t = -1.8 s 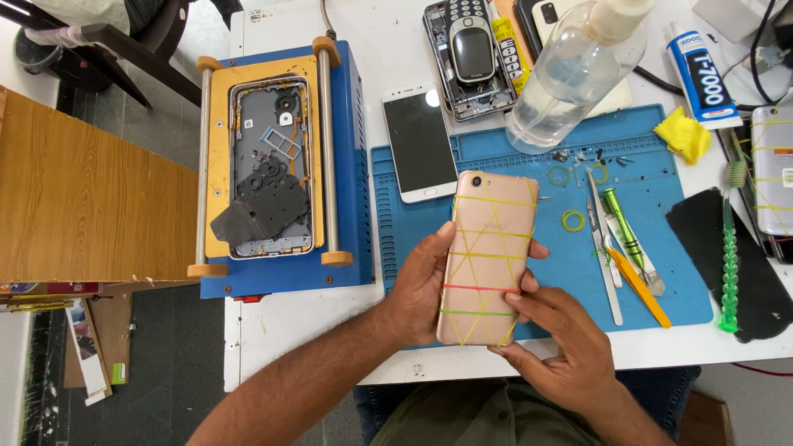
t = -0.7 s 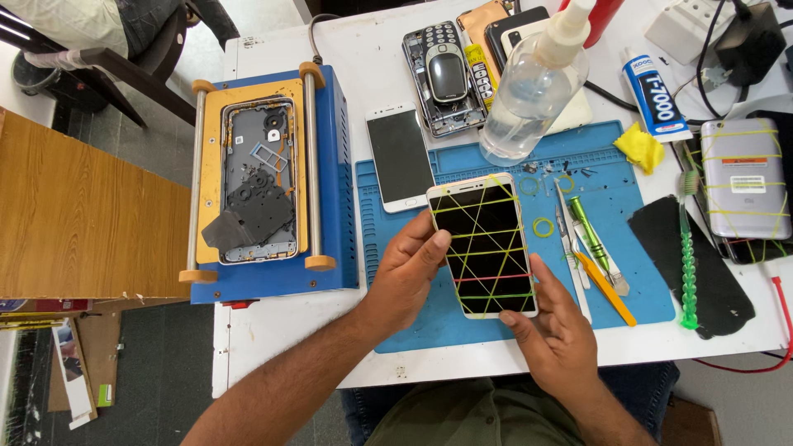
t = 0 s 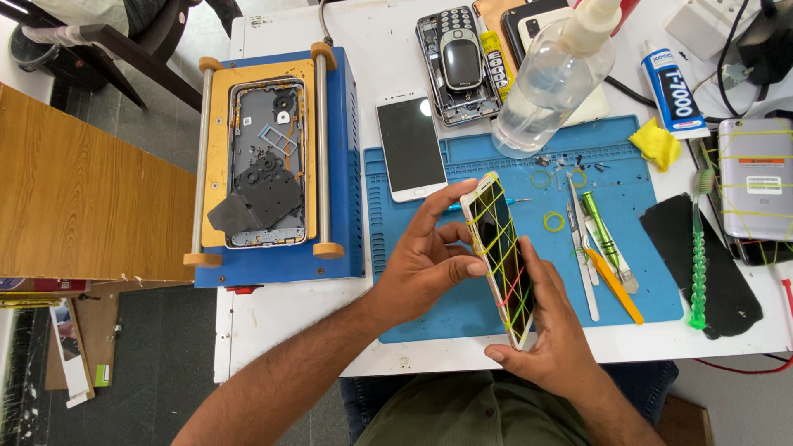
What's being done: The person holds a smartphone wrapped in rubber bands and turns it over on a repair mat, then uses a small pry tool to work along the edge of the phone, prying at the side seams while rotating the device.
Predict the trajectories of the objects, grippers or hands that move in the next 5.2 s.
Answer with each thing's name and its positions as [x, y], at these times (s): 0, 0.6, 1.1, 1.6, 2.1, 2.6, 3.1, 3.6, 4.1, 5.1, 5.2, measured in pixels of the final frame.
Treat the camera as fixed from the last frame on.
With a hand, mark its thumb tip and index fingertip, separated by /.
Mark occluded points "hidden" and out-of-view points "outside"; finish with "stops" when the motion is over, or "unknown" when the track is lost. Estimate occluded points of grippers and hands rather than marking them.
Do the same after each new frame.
rose-gold and white smartphone wrapped in rubber bands: [501, 260] [501, 285] [531, 316] [526, 319] [532, 311] [531, 303] [530, 285] [521, 266] [513, 285] [505, 278] [504, 275]
left hand: [478, 270]/[472, 189] [476, 282]/[473, 252] [483, 306]/[488, 294] [485, 318]/[480, 308] [469, 259]/[490, 217] [472, 256]/[510, 233] [463, 251]/[498, 226] [439, 227]/[487, 214] [450, 249]/[474, 227] [461, 241]/[465, 206] [456, 238]/[460, 208]
right hand: [487, 350]/[527, 239] [564, 335]/[512, 275] [544, 364]/[531, 297] [558, 377]/[528, 297] [540, 369]/[563, 288] [540, 343]/[612, 285] [579, 331]/[624, 267] [610, 321]/[614, 275] [613, 342]/[602, 325] [584, 342]/[574, 326] [578, 342]/[573, 329]

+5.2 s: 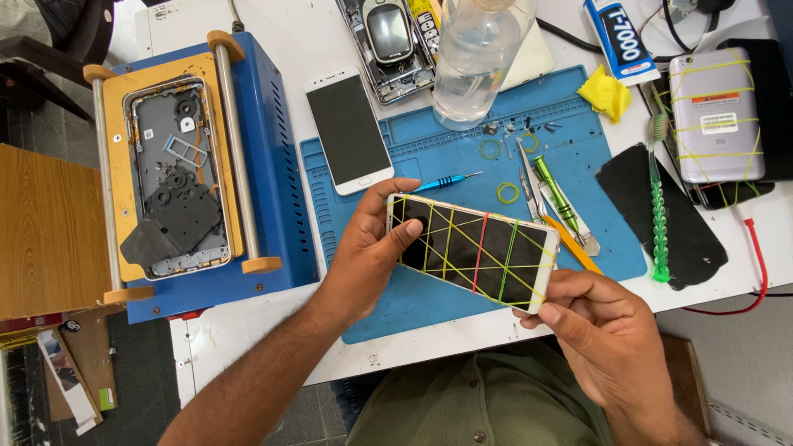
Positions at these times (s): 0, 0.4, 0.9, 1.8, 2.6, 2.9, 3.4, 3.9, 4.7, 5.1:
rose-gold and white smartphone wrapped in rubber bands: [471, 251] [471, 250] [469, 251] [481, 237] [481, 256] [479, 264] [480, 265] [479, 262] [505, 257] [500, 256]
left hand: [417, 222]/[418, 189] [416, 226]/[413, 192] [413, 224]/[412, 193] [400, 215]/[424, 182] [388, 230]/[453, 179] [392, 240]/[460, 192] [397, 247]/[464, 201] [395, 244]/[464, 204] [427, 219]/[439, 196] [424, 218]/[437, 199]
right hand: [552, 309]/[546, 295] [556, 303]/[554, 292] [559, 304]/[550, 295] [527, 289]/[564, 205] [517, 305]/[553, 222] [516, 310]/[549, 221] [517, 305]/[553, 217] [514, 305]/[551, 217] [545, 294]/[577, 261] [538, 296]/[560, 267]

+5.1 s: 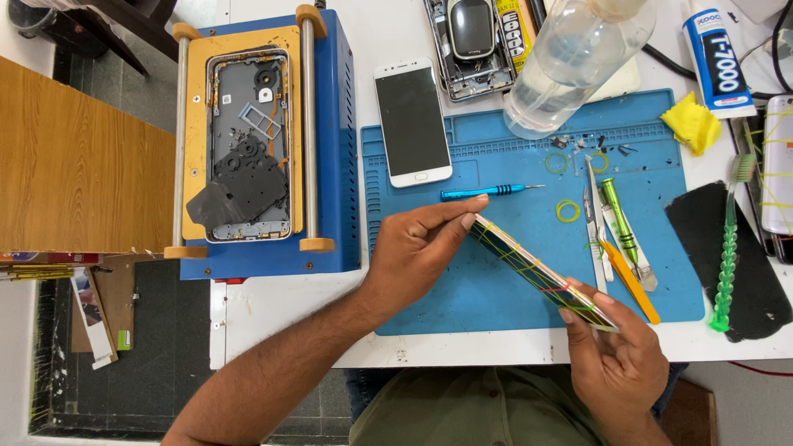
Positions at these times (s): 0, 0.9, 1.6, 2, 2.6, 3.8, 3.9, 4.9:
rose-gold and white smartphone wrapped in rubber bands: [540, 273] [534, 269] [530, 261] [525, 254] [539, 231] [574, 237] [575, 245] [561, 249]
left hand: [469, 221]/[484, 204] [472, 220]/[471, 206] [470, 204]/[462, 201] [472, 192]/[470, 180] [469, 173]/[479, 158] [487, 221]/[508, 176] [486, 222]/[506, 184] [483, 208]/[498, 198]
right hand: [570, 319]/[602, 294] [560, 322]/[593, 294] [558, 312]/[594, 286] [551, 309]/[593, 270] [562, 277]/[636, 239] [613, 277]/[689, 237] [614, 282]/[691, 241] [604, 285]/[675, 241]

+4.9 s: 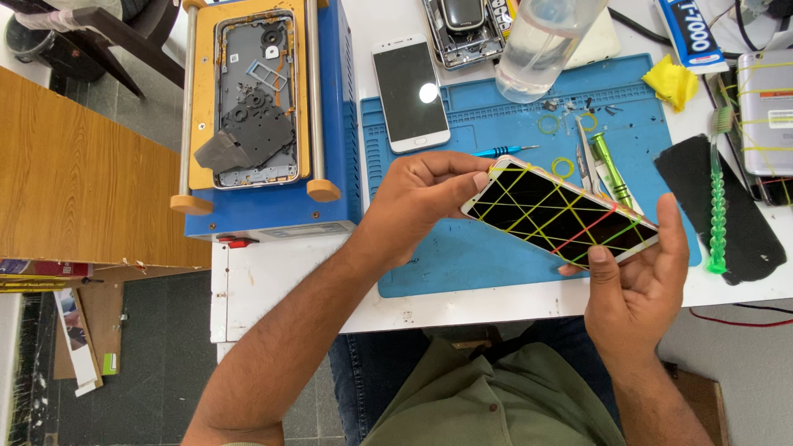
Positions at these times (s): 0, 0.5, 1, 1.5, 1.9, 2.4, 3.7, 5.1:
left hand: [481, 176]/[494, 170] [482, 176]/[489, 180] [480, 180]/[489, 184] [478, 181]/[493, 178] [483, 181]/[492, 178] [484, 180]/[491, 182] [488, 183]/[493, 184] [488, 191]/[494, 183]

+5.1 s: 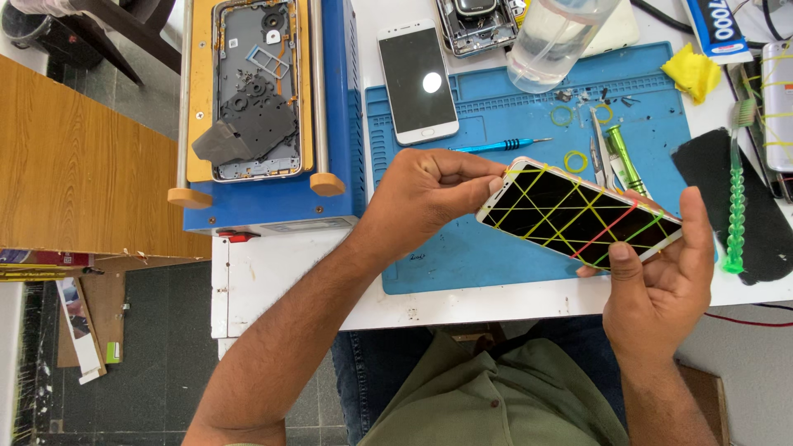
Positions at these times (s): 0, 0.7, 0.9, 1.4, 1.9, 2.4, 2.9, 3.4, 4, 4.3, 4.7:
rose-gold and white smartphone wrapped in rubber bands: [576, 216] [589, 211] [616, 201] [576, 219] [572, 218] [572, 218] [572, 218] [579, 214] [578, 218] stops
left hand: [495, 185]/[502, 177] [485, 188]/[520, 158] [443, 189]/[485, 114] [395, 185]/[483, 107] [460, 227]/[494, 109] [485, 226]/[509, 128] [444, 171]/[460, 86] [494, 164]/[520, 164] [499, 176]/[536, 167] [498, 180]/[536, 170] [498, 181]/[535, 173]
right hand: [622, 243]/[692, 192] [638, 246]/[703, 200] [662, 250]/[729, 206] [623, 251]/[680, 203] [621, 252]/[670, 204] [622, 251]/[670, 204] [623, 253]/[673, 206] [629, 243]/[702, 195] stops

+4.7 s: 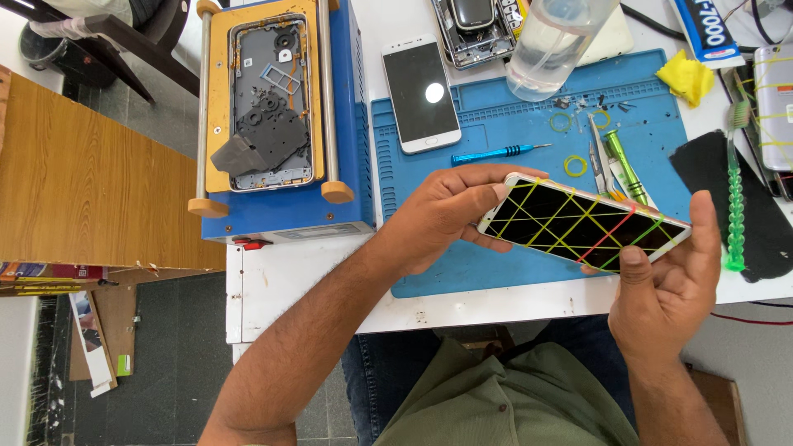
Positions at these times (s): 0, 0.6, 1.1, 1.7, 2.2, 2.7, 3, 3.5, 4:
rose-gold and white smartphone wrapped in rubber bands: [581, 224] [583, 226] [570, 225] [528, 198] [520, 205] [530, 204] [535, 203] [542, 204] [527, 188]
left hand: [501, 186]/[537, 178] [482, 209]/[540, 175] [506, 181]/[534, 188] [452, 137]/[485, 155] [455, 140]/[483, 161] [456, 142]/[503, 154] [482, 168]/[504, 159] [505, 210]/[507, 162] [477, 164]/[490, 149]
right hand: [635, 249]/[702, 196] [638, 253]/[702, 200] [618, 246]/[653, 203] [591, 260]/[621, 219] [592, 271]/[601, 268] [602, 265]/[610, 254] [604, 264]/[614, 251] [610, 261]/[614, 251] [610, 265]/[644, 228]

